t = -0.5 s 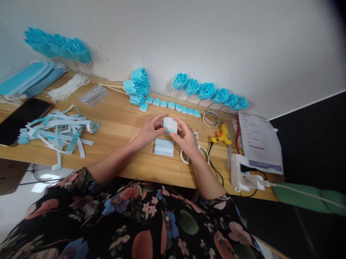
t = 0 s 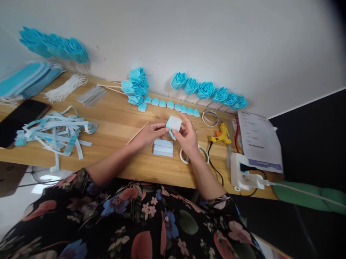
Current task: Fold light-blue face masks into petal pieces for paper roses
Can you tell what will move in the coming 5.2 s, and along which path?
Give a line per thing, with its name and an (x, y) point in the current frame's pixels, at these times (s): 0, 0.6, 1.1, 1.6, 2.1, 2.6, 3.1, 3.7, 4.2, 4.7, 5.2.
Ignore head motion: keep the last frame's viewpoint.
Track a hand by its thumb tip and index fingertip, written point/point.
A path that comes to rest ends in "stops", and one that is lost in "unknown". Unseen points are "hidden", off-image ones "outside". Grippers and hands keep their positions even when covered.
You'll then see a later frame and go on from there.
light-blue and white mask fabric piece: (174, 124) (174, 132) (171, 135) (168, 135) (168, 132) (170, 132) (172, 131) stops
left hand: (170, 129)/(170, 130) (168, 134)/(165, 141) (170, 131)/(166, 139) (170, 129)/(166, 136) (167, 128)/(164, 136) (168, 128)/(164, 136) (168, 129)/(166, 136) (169, 130)/(164, 135) (169, 130)/(165, 135) (169, 131)/(167, 134) (169, 131)/(167, 137)
right hand: (172, 130)/(177, 113) (170, 132)/(170, 130) (172, 131)/(172, 129) (175, 133)/(170, 131) (172, 131)/(171, 121) (172, 131)/(169, 123) (173, 130)/(172, 122) (171, 131)/(170, 122) (170, 133)/(169, 123) (176, 128)/(177, 117) (176, 128)/(175, 118)

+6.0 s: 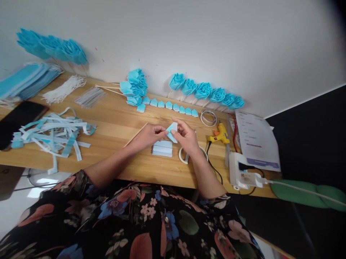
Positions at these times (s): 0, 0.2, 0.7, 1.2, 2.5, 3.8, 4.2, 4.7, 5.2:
light-blue and white mask fabric piece: (172, 131) (174, 129) (173, 129) (172, 130) (173, 129) (168, 126) (167, 124) (168, 124) (169, 125)
left hand: (168, 132)/(167, 137) (167, 130)/(165, 135) (168, 128)/(166, 132) (167, 129)/(165, 134) (169, 132)/(165, 136) (168, 126)/(162, 132) (168, 126)/(162, 132) stops
right hand: (171, 130)/(171, 120) (173, 129)/(174, 118) (173, 129)/(174, 118) (171, 131)/(171, 119) (173, 129)/(174, 118) (177, 128)/(176, 117) (170, 133)/(168, 132) (170, 130)/(172, 125) (170, 131)/(170, 121)

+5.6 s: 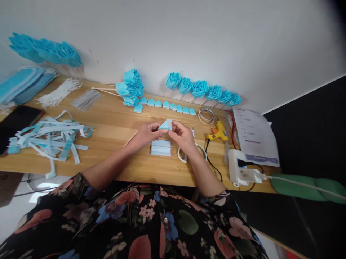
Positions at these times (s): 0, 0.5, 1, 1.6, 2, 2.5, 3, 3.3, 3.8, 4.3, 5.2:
light-blue and white mask fabric piece: (166, 126) (168, 130) (166, 134) (166, 131) (166, 130) (166, 130) (166, 129) (165, 129) (163, 126) (163, 127) (167, 146)
left hand: (167, 131)/(161, 135) (166, 135)/(160, 139) (168, 133)/(162, 138) (167, 130)/(162, 136) (167, 130)/(161, 135) (166, 128)/(161, 136) (167, 132)/(161, 135) (167, 131)/(161, 133) (163, 128)/(159, 130) (164, 129)/(161, 131) (167, 145)/(162, 147)
right hand: (167, 131)/(166, 122) (167, 131)/(166, 127) (171, 131)/(165, 131) (174, 128)/(167, 124) (176, 124)/(168, 130) (170, 129)/(170, 132) (171, 128)/(171, 130) (169, 129)/(170, 132) (207, 117)/(203, 118) (193, 134)/(191, 133) (178, 148)/(172, 144)

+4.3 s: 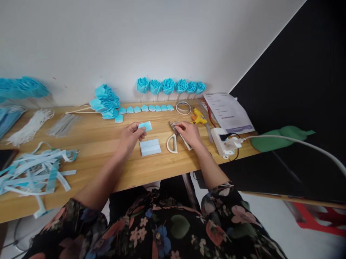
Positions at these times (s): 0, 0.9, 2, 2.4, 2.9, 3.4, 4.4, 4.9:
light-blue and white mask fabric piece: (145, 127) (152, 141) (150, 138) (153, 135) (154, 138) (152, 138) (156, 140) (157, 139)
left hand: (146, 128)/(144, 131) (152, 142)/(149, 145) (152, 139)/(148, 143) (153, 141)/(149, 144) (154, 140)/(150, 145) (153, 139)/(149, 144) (156, 140)/(153, 145) (159, 138)/(155, 144)
right hand: (176, 127)/(174, 127) (161, 139)/(154, 138) (156, 141)/(151, 136) (156, 136)/(150, 125) (157, 134)/(156, 133) (159, 137)/(151, 135) (163, 137)/(156, 138) (164, 137)/(155, 139)

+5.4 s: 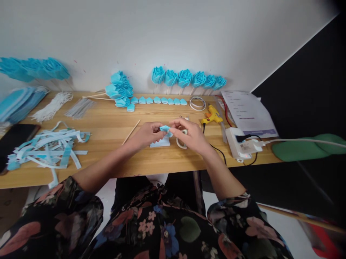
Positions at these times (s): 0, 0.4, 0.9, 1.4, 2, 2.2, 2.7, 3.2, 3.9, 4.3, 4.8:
light-blue and white mask fabric piece: (166, 130) (166, 121) (167, 120) (166, 123) (160, 117) (158, 115) (159, 116) (156, 113) stops
left hand: (166, 134)/(164, 136) (167, 127)/(163, 130) (166, 124)/(159, 128) (164, 124)/(161, 128) (159, 119)/(155, 124) (157, 118)/(153, 122) (158, 118)/(154, 123) (156, 115)/(152, 121) (156, 114)/(155, 117) stops
right hand: (171, 129)/(169, 125) (168, 122)/(173, 126) (173, 114)/(172, 124) (166, 121)/(170, 126) (193, 113)/(190, 115) (188, 120)/(186, 120) (187, 120)/(185, 121) (188, 117)/(187, 118) (167, 115)/(162, 117) stops

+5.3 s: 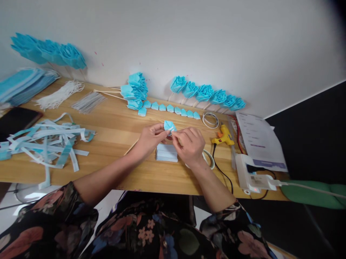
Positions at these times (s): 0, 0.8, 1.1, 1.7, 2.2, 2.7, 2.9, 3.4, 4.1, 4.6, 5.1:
light-blue and white mask fabric piece: (170, 127) (171, 129) (173, 129) (173, 131) (173, 132) (173, 133) (173, 133) (172, 134) (170, 133) (172, 134) (173, 135)
left hand: (174, 131)/(172, 132) (171, 133)/(171, 125) (173, 136)/(172, 122) (170, 136)/(170, 122) (173, 138)/(172, 125) (171, 137)/(172, 125) (172, 135)/(171, 134) (169, 136)/(166, 140) (171, 132)/(166, 134) (172, 134)/(167, 137) (173, 136)/(168, 138)
right hand: (175, 134)/(172, 137) (174, 133)/(174, 121) (174, 134)/(172, 122) (173, 135)/(170, 125) (170, 138)/(167, 126) (174, 135)/(172, 122) (173, 135)/(173, 120) (173, 137)/(174, 117) (208, 139)/(203, 139) (197, 137)/(195, 135) (195, 134)/(193, 134)

